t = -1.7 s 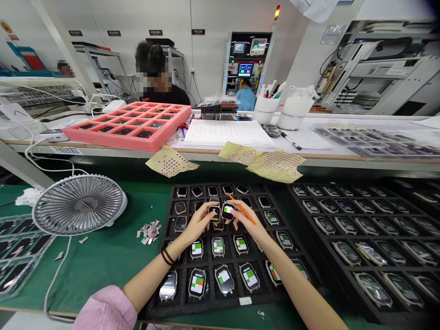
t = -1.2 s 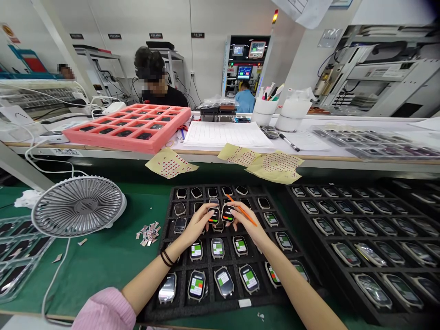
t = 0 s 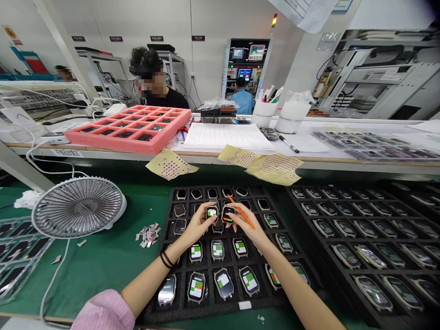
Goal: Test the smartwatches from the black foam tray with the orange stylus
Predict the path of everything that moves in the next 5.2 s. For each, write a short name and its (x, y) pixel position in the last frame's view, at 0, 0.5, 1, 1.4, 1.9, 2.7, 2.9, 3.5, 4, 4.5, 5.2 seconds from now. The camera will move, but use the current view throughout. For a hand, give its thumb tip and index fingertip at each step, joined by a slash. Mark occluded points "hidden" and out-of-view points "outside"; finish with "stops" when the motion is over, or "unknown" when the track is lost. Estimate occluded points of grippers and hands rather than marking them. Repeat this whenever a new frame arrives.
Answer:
left hand: (216, 216)/(215, 204) (215, 214)/(216, 204) (214, 212)/(216, 204) (214, 212)/(216, 204) (214, 212)/(216, 205) (214, 212)/(217, 210) (214, 212)/(217, 206) (214, 211)/(219, 212) stops

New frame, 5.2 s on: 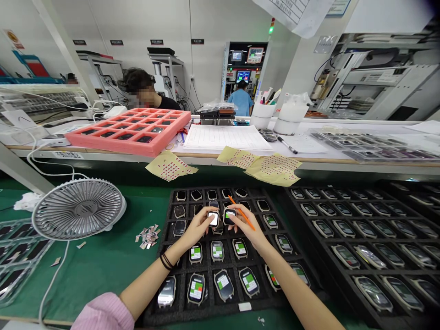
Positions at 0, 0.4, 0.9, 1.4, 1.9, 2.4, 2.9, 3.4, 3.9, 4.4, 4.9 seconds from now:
left hand: (215, 215)/(218, 211) (215, 214)/(219, 213) (218, 218)/(218, 210) (217, 216)/(219, 216) (219, 219)/(220, 215) (219, 219)/(220, 216) (219, 219)/(220, 217) (219, 222)/(218, 208) (217, 216)/(219, 215) (220, 223)/(220, 210) (216, 216)/(219, 210)

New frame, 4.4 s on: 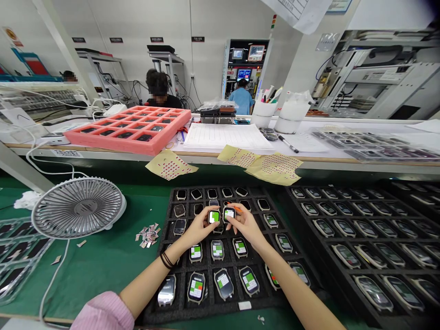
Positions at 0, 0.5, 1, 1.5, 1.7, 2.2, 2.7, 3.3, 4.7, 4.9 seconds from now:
orange stylus: (237, 209) (237, 208) (239, 208) (238, 208) (238, 208) (237, 208) (237, 209) (236, 209) (226, 213) (233, 211)
silver smartwatch: (229, 214) (229, 215) (231, 215) (230, 215) (230, 215) (229, 217) (229, 215) (229, 214) (222, 220) (219, 216)
left hand: (220, 222)/(220, 209) (216, 215)/(219, 209) (216, 216)/(220, 208) (217, 218)/(219, 209) (215, 214)/(219, 208) (219, 221)/(220, 209) (216, 214)/(220, 209) (215, 215)/(218, 203) (214, 225)/(223, 211) (218, 224)/(218, 210)
right hand: (226, 216)/(228, 207) (230, 212)/(229, 208) (230, 212)/(230, 208) (229, 212)/(230, 209) (229, 213)/(229, 209) (229, 213)/(229, 210) (230, 211)/(229, 208) (232, 210)/(230, 207) (226, 216)/(218, 209) (241, 211)/(230, 213)

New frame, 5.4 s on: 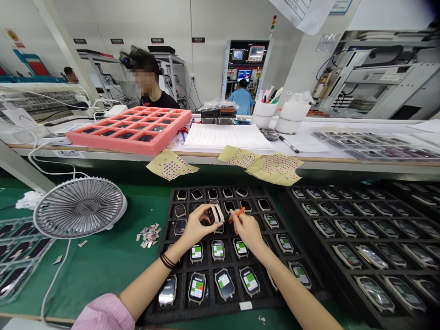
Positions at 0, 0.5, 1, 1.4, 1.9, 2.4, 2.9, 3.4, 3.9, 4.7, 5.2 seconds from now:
orange stylus: (238, 214) (235, 218) (236, 221) (234, 222) (232, 219) (241, 218) (250, 218) (252, 218) (252, 219) (252, 220) (248, 222)
silver smartwatch: (213, 214) (216, 223) (218, 225) (218, 226) (217, 226) (212, 221) stops
silver smartwatch: (219, 214) (224, 222) (225, 224) (225, 225) (225, 225) (221, 219) (220, 219) (221, 220) stops
left hand: (219, 223)/(216, 208) (222, 231)/(224, 213) (223, 233)/(227, 215) (226, 236)/(228, 217) (225, 236)/(228, 216) (221, 228)/(221, 211) stops
right hand: (231, 211)/(231, 224) (226, 219)/(219, 210) (224, 226)/(219, 218) (223, 227)/(220, 217) (221, 229)/(219, 219) (232, 210)/(222, 209) (253, 206)/(239, 222) (259, 206)/(242, 221) (256, 207)/(242, 223) (256, 207)/(242, 224) (249, 209)/(237, 227)

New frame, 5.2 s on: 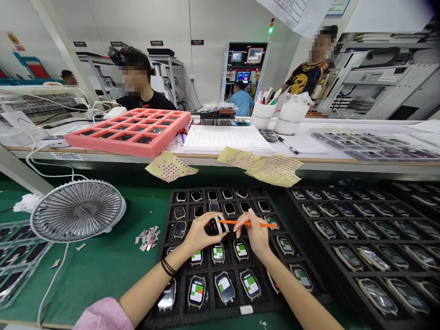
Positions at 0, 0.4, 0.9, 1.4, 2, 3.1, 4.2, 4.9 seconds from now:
orange stylus: (248, 224) (248, 224) (249, 228) (241, 217) (242, 218) (280, 214) hidden (249, 210)
silver smartwatch: (214, 226) (213, 226) (214, 226) (213, 225) (213, 225) (236, 228) stops
silver smartwatch: (222, 224) (222, 225) (221, 224) (221, 221) (225, 222) (249, 226) (249, 226) hidden
silver smartwatch: (272, 222) (272, 222) (272, 222) (272, 222) (272, 222) (272, 222) (271, 218) (232, 210)
right hand: (250, 211)/(237, 230) (250, 212)/(237, 231) (247, 216)/(235, 235) (227, 221)/(238, 220) (228, 219)/(242, 222) (269, 209)/(275, 219) (271, 208)/(265, 212) (233, 205)/(229, 201)

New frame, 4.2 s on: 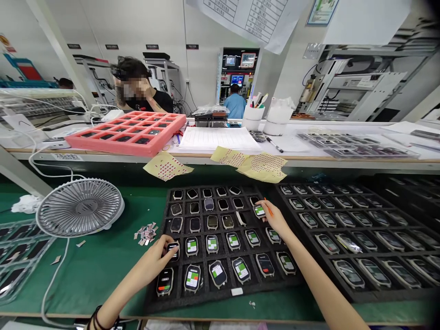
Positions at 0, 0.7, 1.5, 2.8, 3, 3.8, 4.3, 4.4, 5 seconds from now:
orange stylus: hidden (239, 204) (235, 208) (233, 208) stops
silver smartwatch: (173, 250) (172, 243) (200, 213) stops
silver smartwatch: (259, 211) (223, 203) (220, 209) (218, 209) stops
left hand: (176, 246)/(173, 246) (176, 251)/(181, 233) (202, 209)/(204, 205) (202, 211)/(206, 207) (204, 213)/(206, 207) (203, 213)/(206, 208) (206, 216)/(205, 206) (207, 217)/(205, 207) (205, 214)/(206, 210)
right hand: (260, 202)/(255, 206) (224, 199)/(221, 197) (224, 204)/(221, 205) (221, 208)/(220, 204) (221, 208)/(220, 204) (221, 208)/(220, 205) (219, 210)/(219, 205) stops

